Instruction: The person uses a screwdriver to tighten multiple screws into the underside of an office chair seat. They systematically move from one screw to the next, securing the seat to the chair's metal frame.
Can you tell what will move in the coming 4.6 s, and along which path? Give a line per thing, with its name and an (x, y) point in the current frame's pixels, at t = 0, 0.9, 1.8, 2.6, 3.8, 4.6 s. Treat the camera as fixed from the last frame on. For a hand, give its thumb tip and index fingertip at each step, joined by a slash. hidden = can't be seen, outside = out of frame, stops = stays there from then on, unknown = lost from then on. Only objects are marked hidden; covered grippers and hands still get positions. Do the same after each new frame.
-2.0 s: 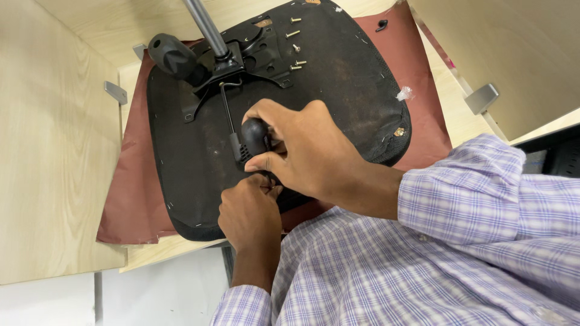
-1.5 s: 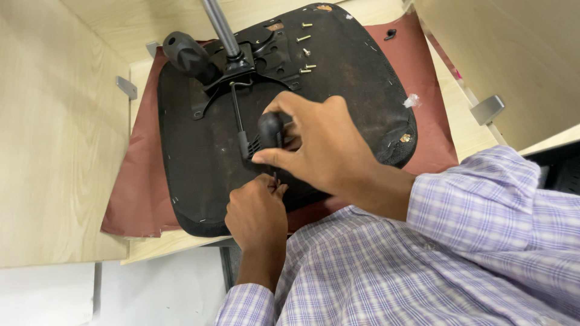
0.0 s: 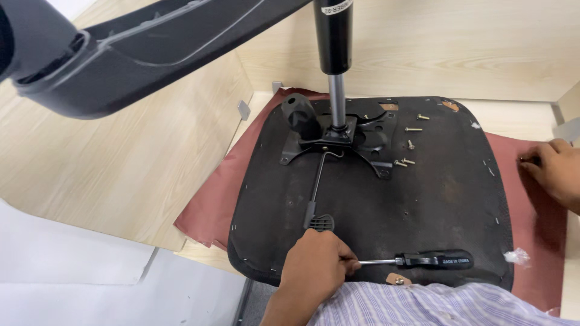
black-handled screwdriver: (419, 261) (390, 239) (448, 237) (442, 225) (369, 224) (339, 221)
left hand: (353, 265)/(353, 263) (341, 242)/(340, 244) (400, 212)/(402, 231) (336, 263)/(325, 227) (316, 250)/(316, 237) (333, 253)/(329, 259)
right hand: (523, 161)/(531, 152) (538, 223)/(546, 226) (441, 244)/(459, 249) (441, 245)/(455, 236) (370, 223)/(375, 206) (325, 243)/(336, 216)

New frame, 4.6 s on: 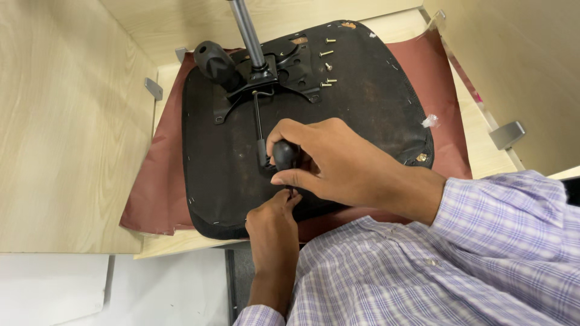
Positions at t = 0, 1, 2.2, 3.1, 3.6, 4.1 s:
black-handled screwdriver: (286, 161) (297, 150) (286, 157) (265, 170) (273, 164) (295, 133)
left hand: (294, 198)/(292, 204) (268, 193)/(269, 176) (293, 198)/(294, 189) (291, 199)/(289, 193) (286, 201)/(282, 193) (287, 189)/(287, 182)
right hand: (276, 182)/(278, 152) (294, 144)/(292, 122) (282, 169)/(273, 150) (262, 177)/(253, 168) (263, 167)/(255, 158) (288, 125)/(285, 93)

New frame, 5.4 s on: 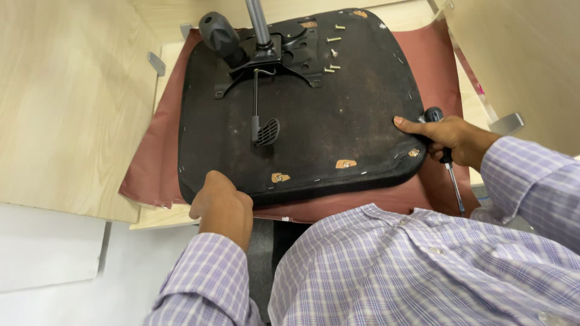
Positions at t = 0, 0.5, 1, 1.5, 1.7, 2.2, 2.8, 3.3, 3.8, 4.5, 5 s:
black-handled screwdriver: (445, 152) (391, 123) (421, 134) (398, 171) (397, 138) (423, 110) (425, 103) (434, 114) (437, 124) (430, 163) (414, 142)
black office chair seat with metal base: (297, 107) (281, 103) (288, 105) (272, 115) (278, 118) (275, 134) (282, 147) (285, 143) (280, 130) (272, 110) (273, 107)
left hand: (222, 178)/(211, 205) (248, 162)/(204, 190) (276, 162)/(283, 189) (233, 180)/(227, 209) (235, 183)/(228, 202) (253, 201)/(213, 214) (247, 215)/(219, 219) (236, 206)/(217, 200) (218, 176)/(210, 171) (198, 136)/(192, 130) (202, 125)/(180, 114)
right hand: (397, 125)/(423, 139) (369, 135)/(396, 118) (373, 118)/(398, 126) (354, 149)/(381, 160) (367, 148)/(394, 151) (375, 89)/(392, 98) (381, 86)/(398, 89) (390, 98)/(409, 103) (390, 102)/(407, 113) (380, 130)/(399, 149) (373, 146)/(403, 157)

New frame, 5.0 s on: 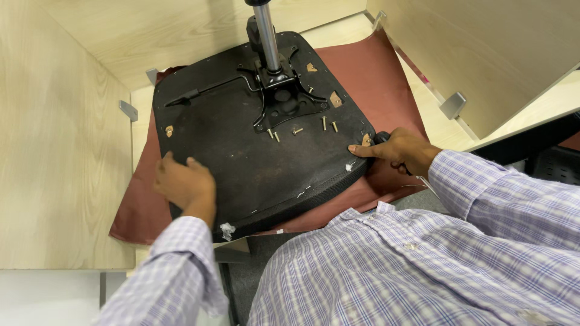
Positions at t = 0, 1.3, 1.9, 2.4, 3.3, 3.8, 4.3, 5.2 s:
black-handled screwdriver: (390, 145) (411, 91) (423, 103) (428, 101) (425, 86) (416, 90) (407, 97) (391, 105)
black office chair seat with metal base: (258, 131) (263, 143) stops
long brass screw: (324, 123) (366, 151) (372, 151) (376, 151) (374, 148) (367, 146) (369, 149) (368, 151)
left hand: (189, 158)/(166, 151) (345, 145)/(348, 129) (364, 148)/(359, 145) (366, 145)/(367, 140) (371, 150)/(366, 148) stops
right hand: (355, 154)/(382, 160) (423, 64)/(424, 67) (441, 70)/(444, 85) (444, 67)/(444, 79) (443, 53)/(441, 60) (424, 55)/(428, 59) (404, 73)/(415, 73) (389, 99)/(391, 72)

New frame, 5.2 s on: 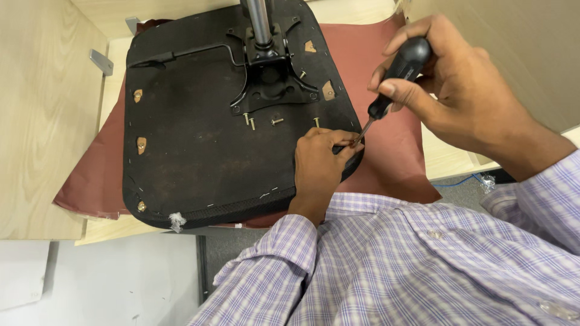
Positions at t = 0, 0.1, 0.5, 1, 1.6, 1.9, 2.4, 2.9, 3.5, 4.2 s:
black-handled screwdriver: (388, 92) (388, 88) (388, 82) (380, 83) (373, 77) (371, 79) (372, 81) (373, 83) (385, 80) (378, 77)
left hand: (358, 146)/(354, 137) (358, 147)/(354, 137) (361, 145)/(357, 135) (360, 146)/(357, 135) (361, 144)/(358, 135) (363, 145)/(355, 132) (361, 142)/(354, 131) (364, 140)/(356, 124) (363, 142)/(359, 131) (360, 142)/(352, 126)
right hand: (386, 85)/(394, 52) (386, 78)/(399, 43) (381, 67)/(395, 29) (377, 71)/(394, 37) (367, 65)/(364, 22) (368, 75)/(372, 39) (369, 73)/(365, 30) (359, 75)/(377, 44) (367, 66)/(398, 42) (372, 60)/(395, 40)

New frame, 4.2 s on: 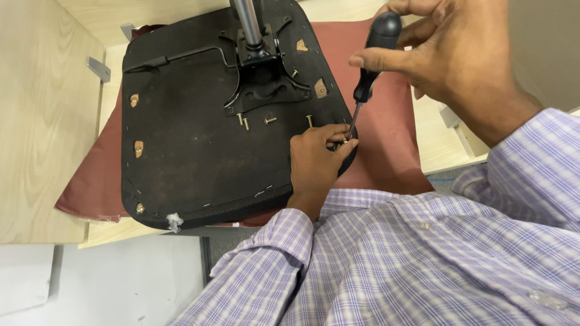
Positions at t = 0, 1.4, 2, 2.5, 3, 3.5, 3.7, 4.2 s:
left hand: (355, 142)/(347, 127) (354, 143)/(338, 117) (353, 144)/(343, 121) (352, 141)/(347, 125) (354, 141)/(349, 128) stops
right hand: (360, 61)/(382, 40) (356, 74)/(385, 47) (361, 71)/(361, 41) (369, 62)/(358, 37) (377, 55)/(372, 26) (371, 59)/(360, 35) (375, 52)/(362, 36) (384, 49)/(378, 36)

